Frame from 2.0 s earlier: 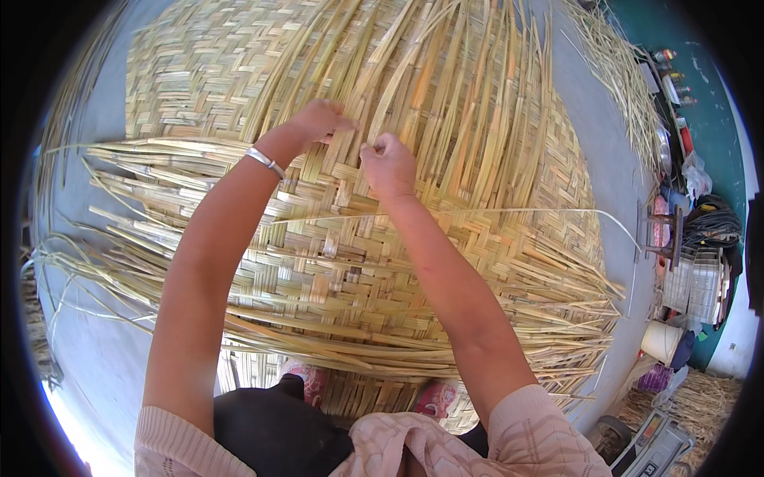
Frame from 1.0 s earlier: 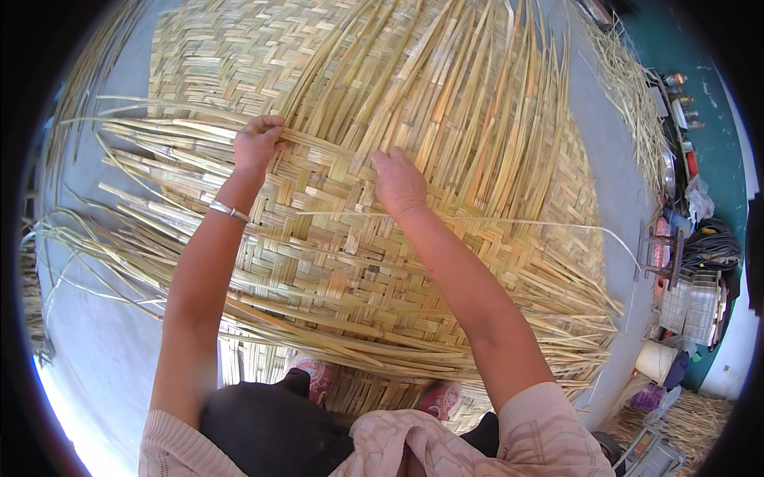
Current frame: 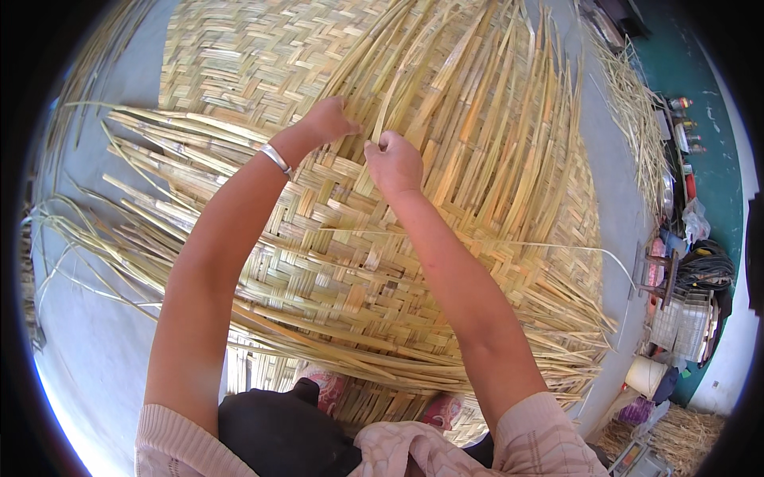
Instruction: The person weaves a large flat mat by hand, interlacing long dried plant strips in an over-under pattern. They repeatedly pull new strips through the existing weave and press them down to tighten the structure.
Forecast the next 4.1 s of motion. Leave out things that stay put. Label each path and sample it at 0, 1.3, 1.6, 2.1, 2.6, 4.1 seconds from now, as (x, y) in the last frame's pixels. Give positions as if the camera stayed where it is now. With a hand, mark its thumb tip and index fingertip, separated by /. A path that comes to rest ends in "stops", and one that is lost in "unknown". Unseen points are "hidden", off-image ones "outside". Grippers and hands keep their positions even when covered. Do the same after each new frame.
flat dried reed strip: (382, 116) (358, 139) (326, 113) (302, 136) (263, 128) (330, 102)
left hand: (355, 123)/(343, 107) (344, 93)/(348, 97) (317, 99)/(314, 101) (299, 125)/(292, 132) (213, 89)/(225, 90) (319, 113)/(317, 111)
right hand: (367, 145)/(380, 155) (364, 156)/(369, 157) (363, 155)/(368, 155) (368, 169)/(365, 158) (308, 144)/(314, 138) (321, 130)/(332, 139)

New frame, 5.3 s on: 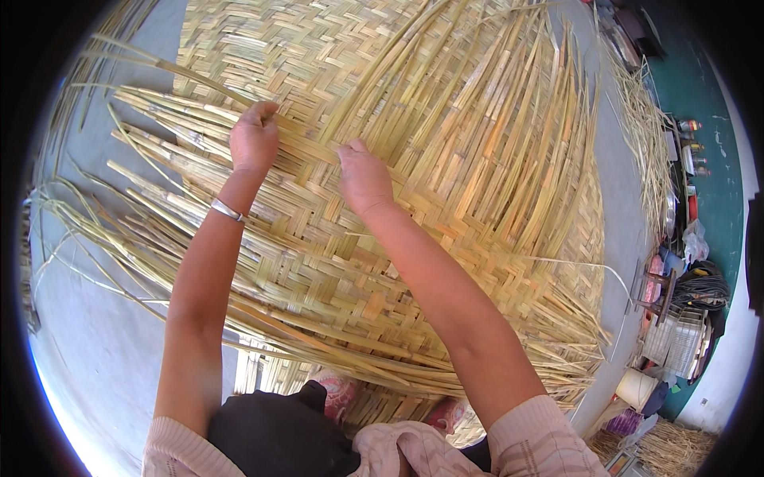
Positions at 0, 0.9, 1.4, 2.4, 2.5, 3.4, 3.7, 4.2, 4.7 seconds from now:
flat dried reed strip: (301, 138) (330, 159) (330, 159) hidden hidden hidden hidden hidden hidden
bunch of long dried reed strips: hidden hidden (334, 10) (374, 219) (373, 220) (364, 237) (484, 231) (475, 253) (400, 273)
left hand: (273, 116)/(272, 103) (335, 267)/(335, 261) (335, 25)/(346, 15) (318, 184)/(354, 186) (300, 175)/(337, 175) (297, 140)/(384, 158) (258, 114)/(368, 117) (357, 169)/(387, 184) (382, 235)/(401, 252)
right hand: (349, 171)/(340, 155) (476, 250)/(477, 237) (466, 257)/(465, 242) (452, 279)/(455, 259) (462, 279)/(462, 281) (400, 321)/(387, 299) (585, 296)/(584, 284) (586, 299)/(594, 292) (423, 293)/(424, 301)

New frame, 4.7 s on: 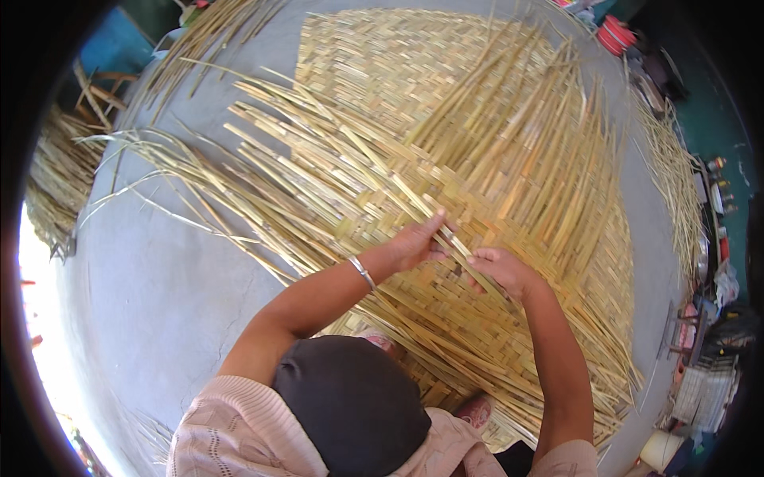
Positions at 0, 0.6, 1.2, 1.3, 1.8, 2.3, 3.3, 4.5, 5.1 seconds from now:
bunch of long dried reed strips: (451, 242) (430, 229) (444, 248) (448, 246) (446, 240) (433, 220) (509, 200) (502, 178) (504, 184)
left hand: (442, 209)/(453, 230) (407, 202)/(412, 208) (440, 238)/(440, 244) (444, 233)/(442, 240) (404, 195)/(407, 196) (389, 154)/(393, 159) (460, 143)/(451, 142) (476, 95)/(487, 108) (506, 145)/(497, 144)
right hand: (468, 259)/(468, 270) (469, 270)/(467, 281) (468, 279)/(461, 289) (469, 279)/(464, 289) (481, 277)/(478, 283) (476, 290)/(467, 286) (506, 201)/(503, 202) (500, 159)/(497, 161) (507, 167)/(501, 166)

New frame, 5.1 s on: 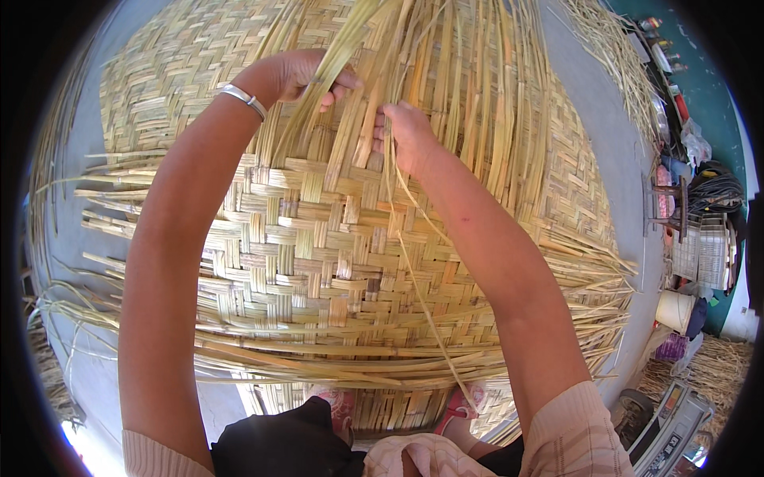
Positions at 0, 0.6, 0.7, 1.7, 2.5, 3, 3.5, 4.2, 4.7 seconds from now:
bunch of long dried reed strips: (389, 131) (374, 134) (371, 130) (329, 133) (328, 139) (335, 139) (329, 132) (328, 132) (328, 152)
left hand: (364, 82)/(352, 86) (341, 55)/(346, 65) (330, 46)/(338, 55) (240, 115)/(248, 114) (217, 110)/(203, 101) (268, 117)/(264, 117) (263, 111)/(257, 110) (266, 119)/(254, 115) (267, 143)/(251, 136)
right hand: (383, 108)/(375, 109) (354, 115)/(347, 120) (352, 120)/(347, 126) (395, 141)/(403, 152) (388, 149)/(401, 161) (387, 145)/(393, 152) (386, 140)/(389, 143) (386, 146)/(391, 149) (382, 161)/(391, 161)

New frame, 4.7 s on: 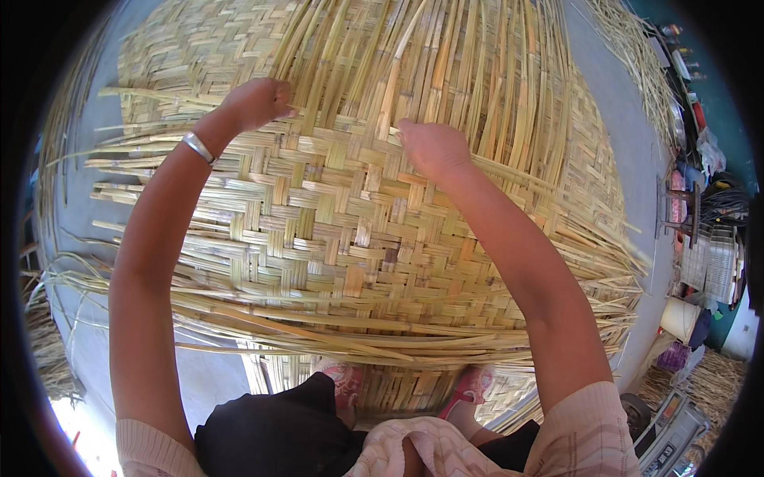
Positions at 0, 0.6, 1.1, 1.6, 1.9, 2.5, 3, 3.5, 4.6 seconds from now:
bunch of long dried reed strips: (352, 124) (362, 127) (354, 125) (352, 127) (352, 126) (359, 127) (366, 127) (358, 124) (264, 109)
left hand: (291, 111)/(275, 104) (333, 146)/(320, 136) (339, 147)/(327, 132) (344, 148)/(325, 130) (350, 146)/(326, 132) (356, 141)/(326, 120) (363, 139)/(331, 115) (331, 121)/(319, 114) (215, 74)/(230, 78)
right hand: (406, 136)/(415, 137) (405, 130)/(409, 126) (367, 151)/(360, 140) (364, 154)/(355, 142) (366, 148)/(355, 138) (385, 165)/(375, 160) (366, 194)/(353, 181) (363, 197)/(352, 179) (283, 121)/(289, 113)

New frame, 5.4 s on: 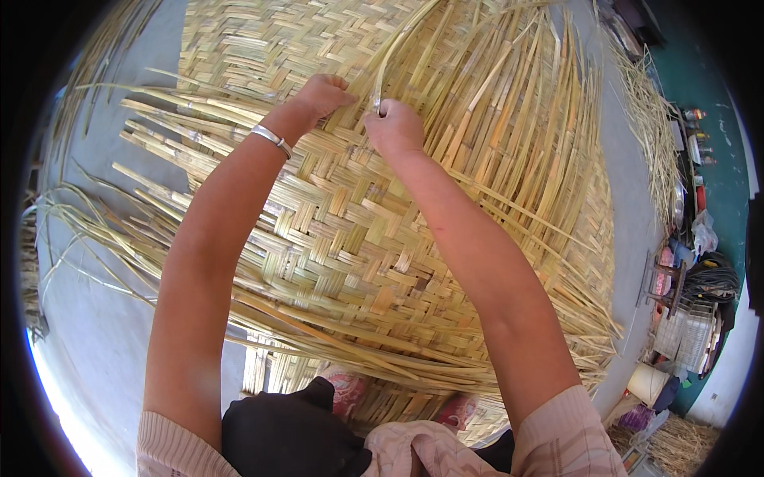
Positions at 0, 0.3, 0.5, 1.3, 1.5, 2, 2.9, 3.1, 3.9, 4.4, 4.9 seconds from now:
bunch of long dried reed strips: (378, 101) (381, 104) (381, 104) (369, 114) (366, 115) (358, 120) (335, 130) (336, 141) (448, 176) (479, 192) (489, 165)
left hand: (357, 98)/(353, 96) (367, 102)/(362, 98) (367, 104)/(362, 106) (367, 101)/(369, 98) (360, 92)/(366, 91) (304, 60)/(310, 62) (307, 99)/(300, 106) (303, 103)/(294, 107) (351, 154)/(354, 137) (464, 188)/(472, 179) (472, 180)/(462, 173)
right hand: (365, 114)/(375, 122) (368, 115)/(377, 124) (368, 115)/(377, 124) (364, 129)/(369, 132) (361, 133)/(367, 131) (358, 134)/(364, 132) (368, 148)/(364, 137) (367, 155)/(361, 144) (507, 220)/(503, 214) (516, 223)/(515, 219) (510, 162)/(503, 156)

